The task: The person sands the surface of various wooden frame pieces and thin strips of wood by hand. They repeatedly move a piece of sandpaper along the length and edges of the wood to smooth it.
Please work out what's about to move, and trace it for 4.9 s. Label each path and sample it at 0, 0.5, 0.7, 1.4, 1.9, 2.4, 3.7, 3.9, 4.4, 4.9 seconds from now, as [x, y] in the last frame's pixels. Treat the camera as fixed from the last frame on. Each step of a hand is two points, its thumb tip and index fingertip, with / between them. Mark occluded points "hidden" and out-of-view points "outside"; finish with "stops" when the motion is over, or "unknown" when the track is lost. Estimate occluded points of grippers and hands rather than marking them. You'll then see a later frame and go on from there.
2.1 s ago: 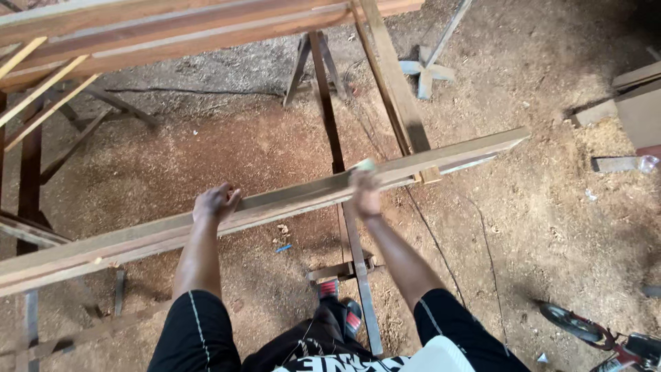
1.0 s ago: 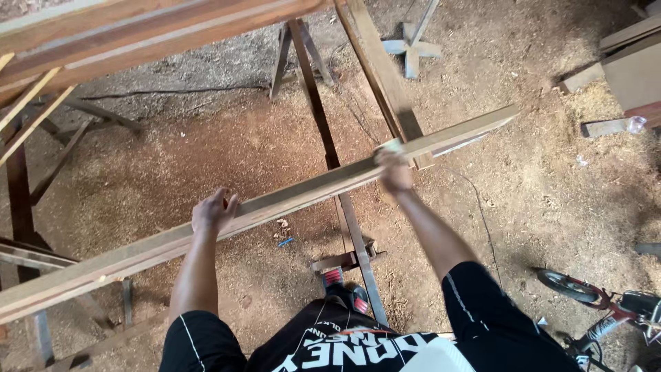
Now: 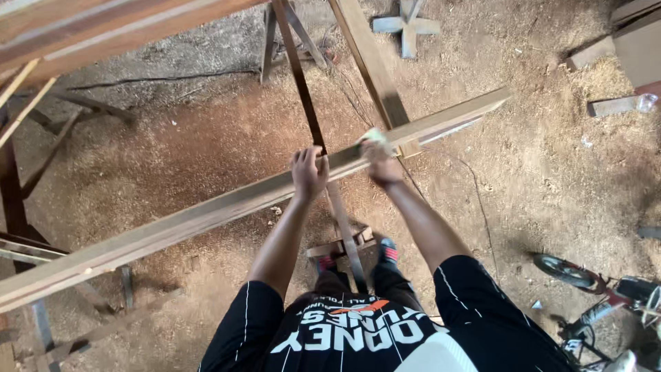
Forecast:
folded piece of sandpaper: [373, 139] [400, 133] [425, 124] [395, 136] [420, 120] [488, 105] [563, 109] [572, 104] [533, 60] [560, 17]
left hand: [322, 157]/[319, 152] [325, 157]/[320, 158] [328, 157]/[320, 158] [329, 154]/[312, 151] [326, 149]/[310, 150] [324, 147]/[310, 150] [315, 153]/[305, 156] [330, 133]/[327, 132] [527, 53]/[516, 36] [559, 14]/[547, 10]
right hand: [374, 150]/[367, 159] [402, 148]/[394, 144] [429, 138]/[422, 127] [394, 146]/[389, 145] [419, 135]/[412, 137] [485, 114]/[474, 115] [573, 113]/[562, 110] [564, 104]/[574, 105] [543, 63]/[535, 57] [578, 9]/[560, 4]

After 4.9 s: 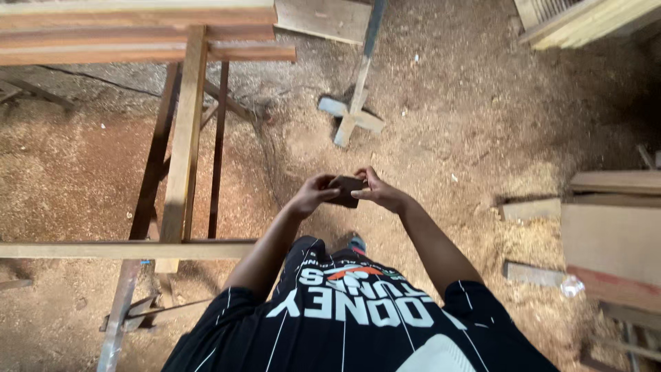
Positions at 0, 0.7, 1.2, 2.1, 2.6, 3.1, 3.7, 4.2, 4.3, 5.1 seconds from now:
folded piece of sandpaper: [345, 191] [281, 84] outside outside outside outside outside [228, 2] [212, 4] outside
left hand: [338, 189]/[340, 178] [277, 88]/[268, 86] [248, 14]/[245, 16] [220, 4]/outside [216, 7]/[201, 0] outside [219, 10]/[204, 16] [260, 11]/[233, 21] [260, 8]/[233, 20] [265, 14]/[234, 28]
right hand: [357, 193]/[358, 175] [284, 86]/[278, 88] outside [253, 7]/[247, 9] [252, 2]/[243, 0] [255, 1]/outside [245, 2]/[231, 3] [244, 4]/[229, 8] [226, 9]/[211, 11] [240, 5]/[228, 7]

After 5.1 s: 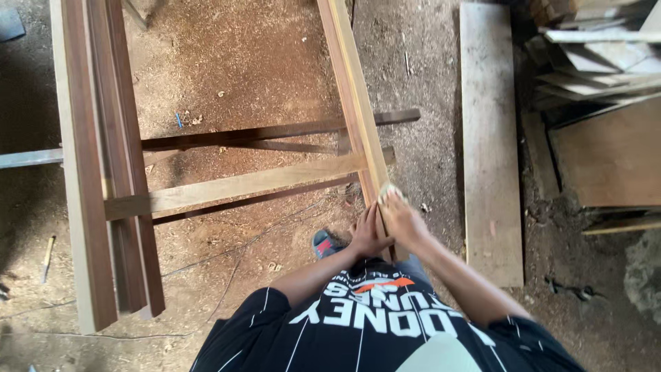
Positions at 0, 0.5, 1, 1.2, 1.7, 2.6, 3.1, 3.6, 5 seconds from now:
folded piece of sandpaper: [390, 194] [381, 147] [381, 130] [389, 141] [386, 125] [381, 134] [382, 137] [370, 106] [370, 76]
left hand: [394, 241]/[372, 202] [402, 235]/[370, 196] [405, 219]/[386, 190] [407, 218]/[387, 190] [402, 217]/[389, 188] [404, 216]/[386, 190] [397, 214]/[385, 190] [391, 218]/[384, 190] [386, 114]/[363, 105]
right hand: [388, 216]/[383, 200] [381, 157]/[373, 142] [382, 148]/[375, 139] [391, 156]/[381, 147] [388, 138]/[377, 138] [382, 141]/[379, 140] [388, 137]/[383, 146] [391, 110]/[374, 110] [372, 77]/[373, 83]

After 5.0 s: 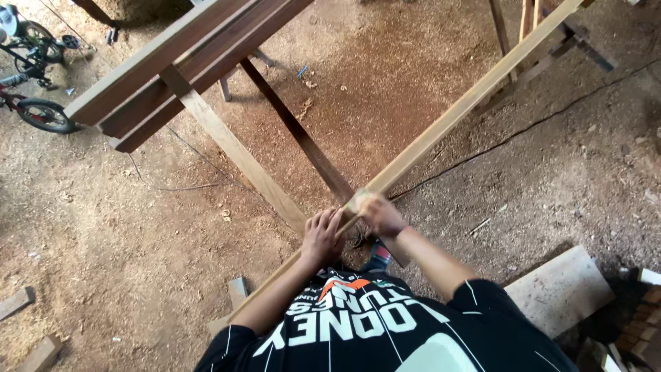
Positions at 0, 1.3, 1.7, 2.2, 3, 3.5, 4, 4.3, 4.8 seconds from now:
folded piece of sandpaper: [364, 199] [386, 185] [410, 153] [419, 155] [404, 163] [414, 161] [456, 127] [448, 140] [461, 121]
left hand: [343, 234]/[338, 209] [353, 225]/[335, 205] [352, 223]/[334, 207] [351, 224]/[334, 212] [351, 226]/[333, 222] [351, 227]/[332, 215] [366, 213]/[345, 199] [402, 176]/[388, 163] [396, 152]/[381, 153]
right hand: [362, 202]/[361, 206] [382, 182]/[383, 192] [401, 153]/[400, 166] [410, 160]/[404, 156] [402, 167]/[389, 170] [407, 161]/[409, 177] [445, 130]/[442, 141] [450, 145]/[445, 148] [456, 122]/[451, 130]

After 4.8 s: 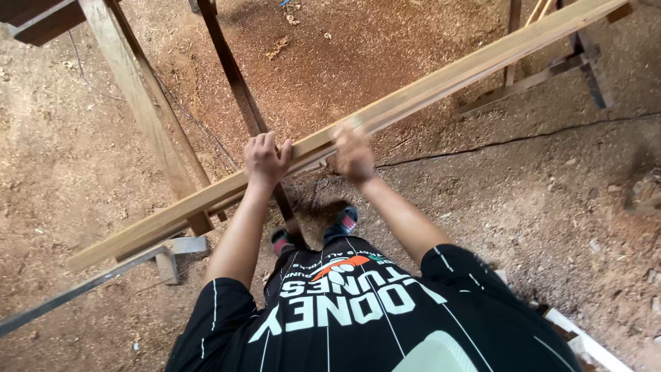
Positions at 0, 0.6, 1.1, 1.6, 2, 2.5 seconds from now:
folded piece of sandpaper: [347, 131] [342, 133] [378, 109] [341, 130] [348, 123] [381, 107]
left hand: [288, 141]/[275, 136] [284, 142]/[274, 147] [285, 143]/[274, 151] [284, 143]/[279, 147] [292, 144]/[284, 138] [347, 134]/[344, 120]
right hand: [340, 131]/[334, 138] [343, 139]/[334, 144] [374, 114]/[370, 112] [338, 135]/[328, 135] [346, 126]/[337, 127] [375, 107]/[373, 115]

